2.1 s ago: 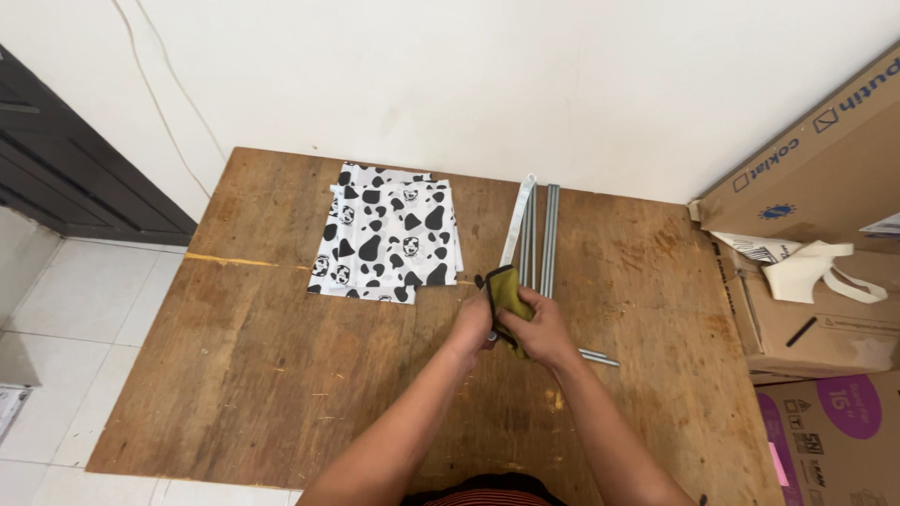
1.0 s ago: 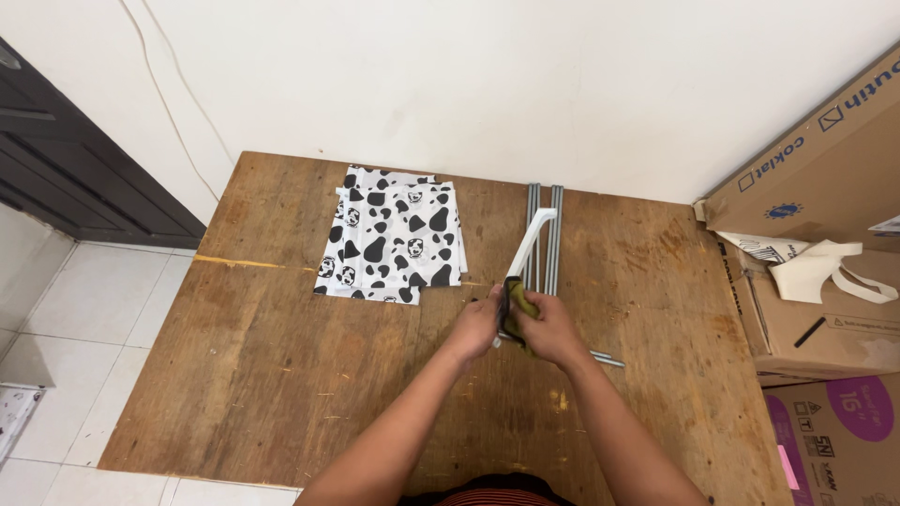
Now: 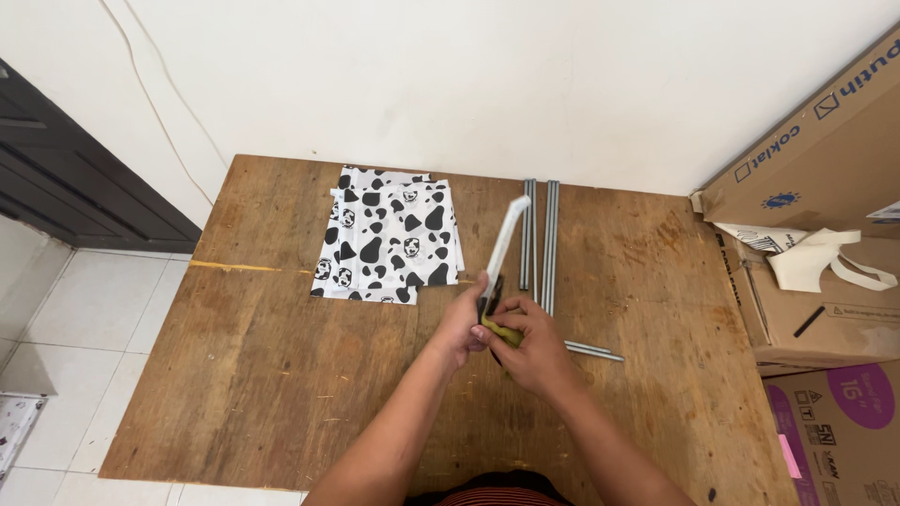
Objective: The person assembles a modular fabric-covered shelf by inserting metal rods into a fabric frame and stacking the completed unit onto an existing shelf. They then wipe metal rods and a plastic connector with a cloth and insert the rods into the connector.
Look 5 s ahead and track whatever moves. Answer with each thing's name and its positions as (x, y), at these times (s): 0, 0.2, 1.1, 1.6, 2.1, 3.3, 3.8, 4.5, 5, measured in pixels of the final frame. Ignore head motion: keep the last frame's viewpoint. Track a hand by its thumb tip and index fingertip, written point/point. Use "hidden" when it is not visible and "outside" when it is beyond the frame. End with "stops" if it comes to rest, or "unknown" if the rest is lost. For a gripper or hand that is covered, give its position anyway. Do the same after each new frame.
white plastic connector bar: (498, 257) (486, 250) (419, 224) (465, 211) (513, 225) (541, 242) (497, 262) (465, 244) (463, 245)
olive green cloth with black trim: (499, 325) (519, 319) (478, 306) (507, 348) (515, 378) (532, 348) (535, 335) (514, 341) (506, 356)
left hand: (479, 272)/(496, 307) (484, 268)/(492, 292) (460, 261)/(443, 272) (485, 258)/(472, 274) (507, 273)/(506, 279) (518, 289)/(519, 280) (507, 284)/(499, 303) (467, 246)/(478, 264) (476, 254)/(478, 274)
right hand: (477, 334)/(485, 327) (503, 321)/(506, 322) (518, 347)/(514, 331) (517, 289)/(513, 280) (522, 279)/(511, 304) (531, 289)/(527, 299) (516, 301)/(518, 291) (499, 319)/(501, 304) (494, 321)/(495, 307)

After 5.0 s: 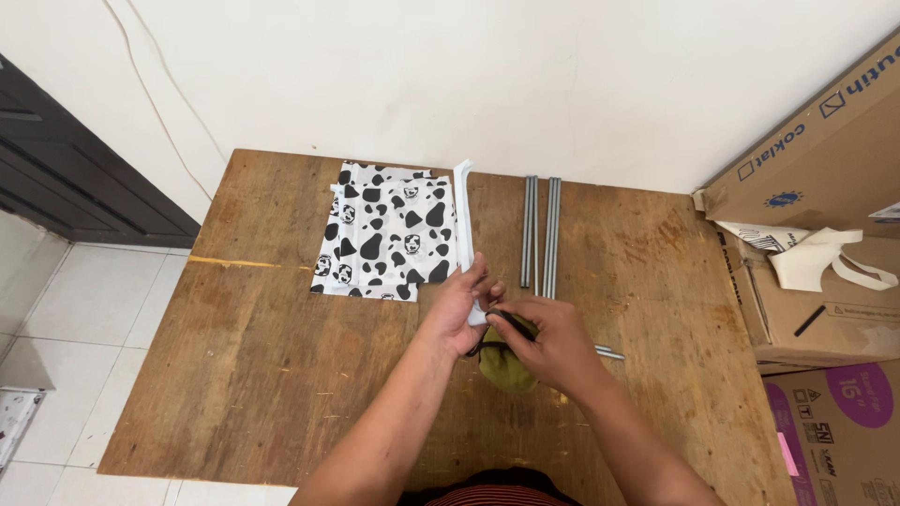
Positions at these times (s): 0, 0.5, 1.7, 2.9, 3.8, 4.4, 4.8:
white plastic connector bar: (464, 242) (481, 258) (503, 254) (490, 267) (467, 272) (494, 257) (474, 298)
olive green cloth with black trim: (506, 356) (517, 373) (507, 406) (514, 286) (501, 337) (525, 351) (538, 325)
left hand: (478, 252)/(480, 272) (490, 270)/(488, 289) (502, 273)/(499, 303) (484, 285)/(492, 262) (481, 216)/(483, 225) (519, 262)/(516, 263) (516, 257)/(513, 273)
right hand: (495, 321)/(496, 306) (494, 332)/(492, 325) (494, 343)/(488, 345) (506, 244)/(509, 246) (517, 265)/(518, 265) (540, 264)/(533, 271) (524, 274)/(529, 271)

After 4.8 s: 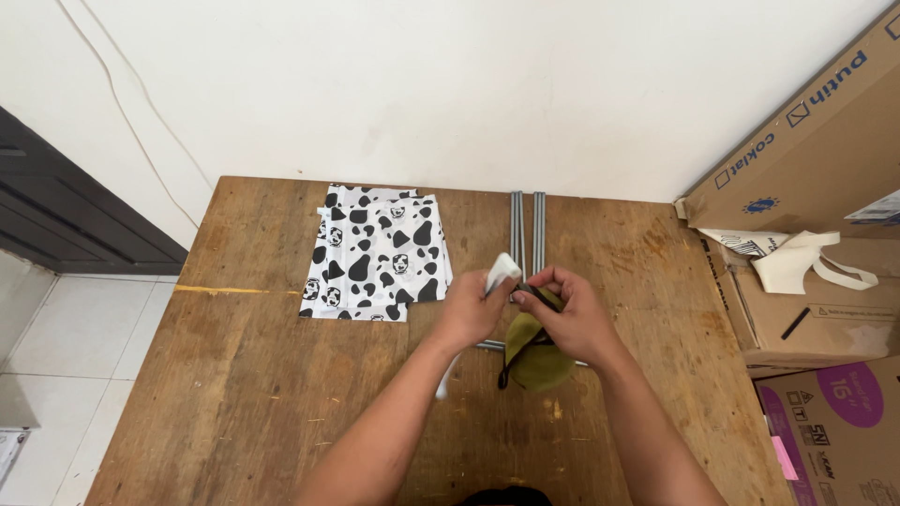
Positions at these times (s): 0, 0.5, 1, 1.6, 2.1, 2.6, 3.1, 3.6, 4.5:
white plastic connector bar: (471, 320) (470, 360) (462, 364) (457, 374) (471, 329) (436, 314) (453, 322) (465, 363) (469, 341)
olive green cloth with black trim: (536, 347) (523, 352) (530, 346) (522, 325) (487, 368) (511, 377) (510, 350) (512, 336) (511, 331)
left hand: (512, 279)/(509, 294) (489, 267)/(496, 305) (494, 276)/(499, 304) (492, 279)/(502, 304) (499, 284)/(493, 282) (504, 302)/(495, 285) (480, 282)/(487, 295) (491, 290)/(499, 296) (499, 295)/(501, 294)
right hand: (520, 296)/(525, 292) (529, 280)/(527, 278) (519, 281)/(523, 274) (514, 283)/(517, 276) (518, 277)/(510, 276) (530, 294)/(521, 303) (529, 282)/(526, 280) (512, 282)/(514, 278) (517, 285)/(521, 274)

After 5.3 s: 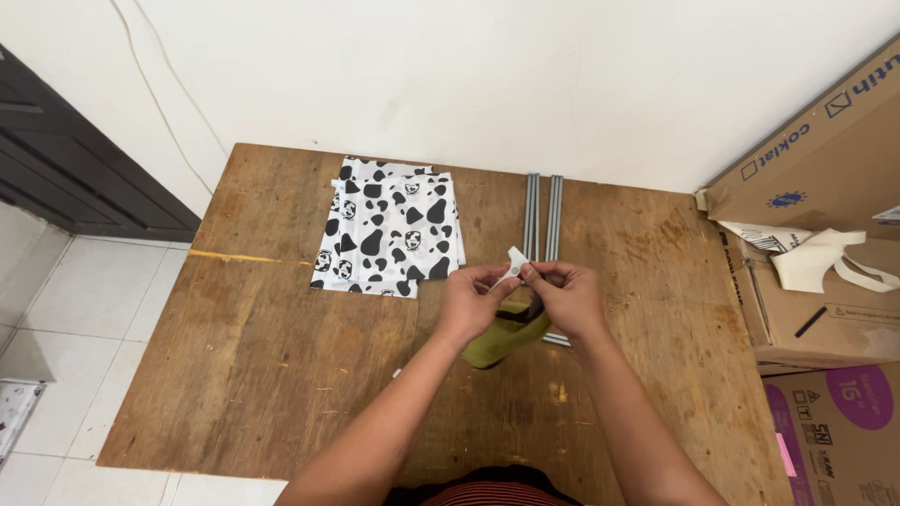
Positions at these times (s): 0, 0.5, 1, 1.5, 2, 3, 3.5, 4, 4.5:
white plastic connector bar: (464, 311) (451, 318) (469, 308) (492, 323) (512, 314) (556, 268) (553, 268) (546, 267) (534, 269)
olive green cloth with black trim: (503, 332) (534, 356) (490, 362) (532, 319) (543, 260) (574, 251) (566, 272) (559, 282) (542, 287)
left hand: (517, 282)/(508, 271) (513, 315)/(513, 298) (518, 294)/(518, 278) (534, 280)/(524, 266) (539, 263)/(543, 250) (539, 282)/(547, 287) (531, 284)/(519, 298) (529, 277)/(519, 293) (529, 285)/(521, 294)
right hand: (526, 268)/(525, 267) (533, 305)/(528, 304) (550, 282)/(540, 286) (595, 249)/(581, 241) (554, 249)/(557, 233) (589, 237)/(559, 252) (581, 233)/(557, 244) (579, 231)/(552, 245) (541, 257)/(530, 281)

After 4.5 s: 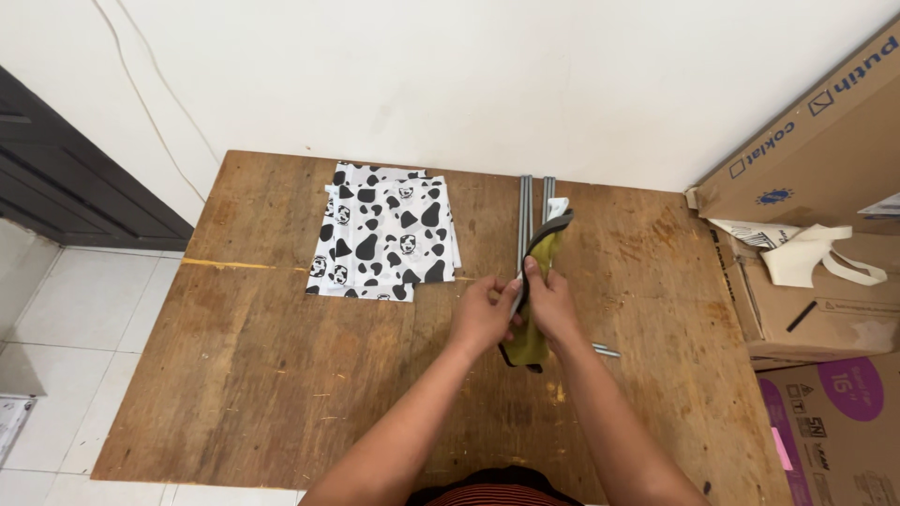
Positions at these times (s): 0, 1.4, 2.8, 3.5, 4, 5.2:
white plastic connector bar: (526, 270) (513, 261) (513, 268) (468, 274) (466, 276) (452, 260)
olive green cloth with black trim: (534, 288) (528, 296) (525, 327) (566, 359) (617, 276) (612, 289)
gray metal rod: (537, 335) (537, 335) (537, 335) (537, 335) (537, 335) (561, 327)
left hand: (521, 286)/(513, 295) (499, 276)/(516, 267) (503, 279)/(517, 286) (468, 280)/(470, 280) (471, 287)/(469, 280) (451, 275)/(460, 274)
right hand: (532, 259)/(523, 282) (527, 271)/(527, 248) (521, 279)/(520, 268) (525, 324)/(525, 328) (597, 305)/(582, 295) (524, 333)/(524, 324)

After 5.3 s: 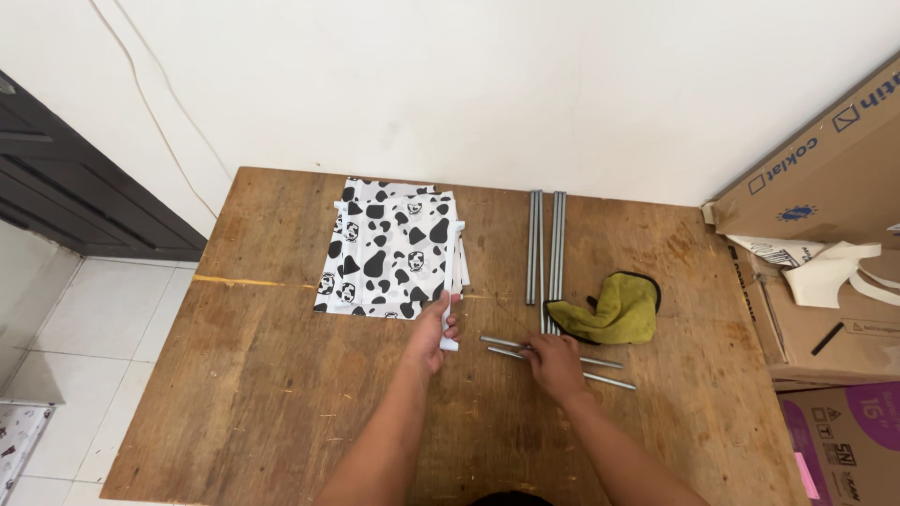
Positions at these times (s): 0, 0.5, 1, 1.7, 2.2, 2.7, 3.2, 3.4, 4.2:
white plastic connector bar: (449, 284) (429, 262) (428, 252) (439, 261) (445, 295) (448, 298) (427, 292) (434, 287) (417, 244)
gray metal rod: (553, 351) (555, 330) (551, 335) (548, 349) (565, 322) (563, 253) (492, 245) (499, 236) (489, 120)
gray metal rod: (561, 367) (561, 367) (561, 367) (561, 367) (561, 367) (561, 367) (547, 369) (547, 377) (556, 321)
left hand: (444, 294)/(460, 299) (421, 268)/(441, 287) (418, 260)/(440, 280) (429, 270)/(449, 290) (429, 289)/(436, 292) (452, 317)/(461, 319) (432, 307)/(445, 310) (438, 301)/(451, 302) (414, 248)/(432, 267)
right hand: (525, 350)/(522, 341) (512, 326)/(512, 319) (503, 326)/(507, 325) (490, 342)/(497, 342) (526, 311)/(521, 319) (534, 252)/(543, 251) (505, 369)/(509, 356) (507, 357)/(508, 351) (488, 313)/(499, 313)

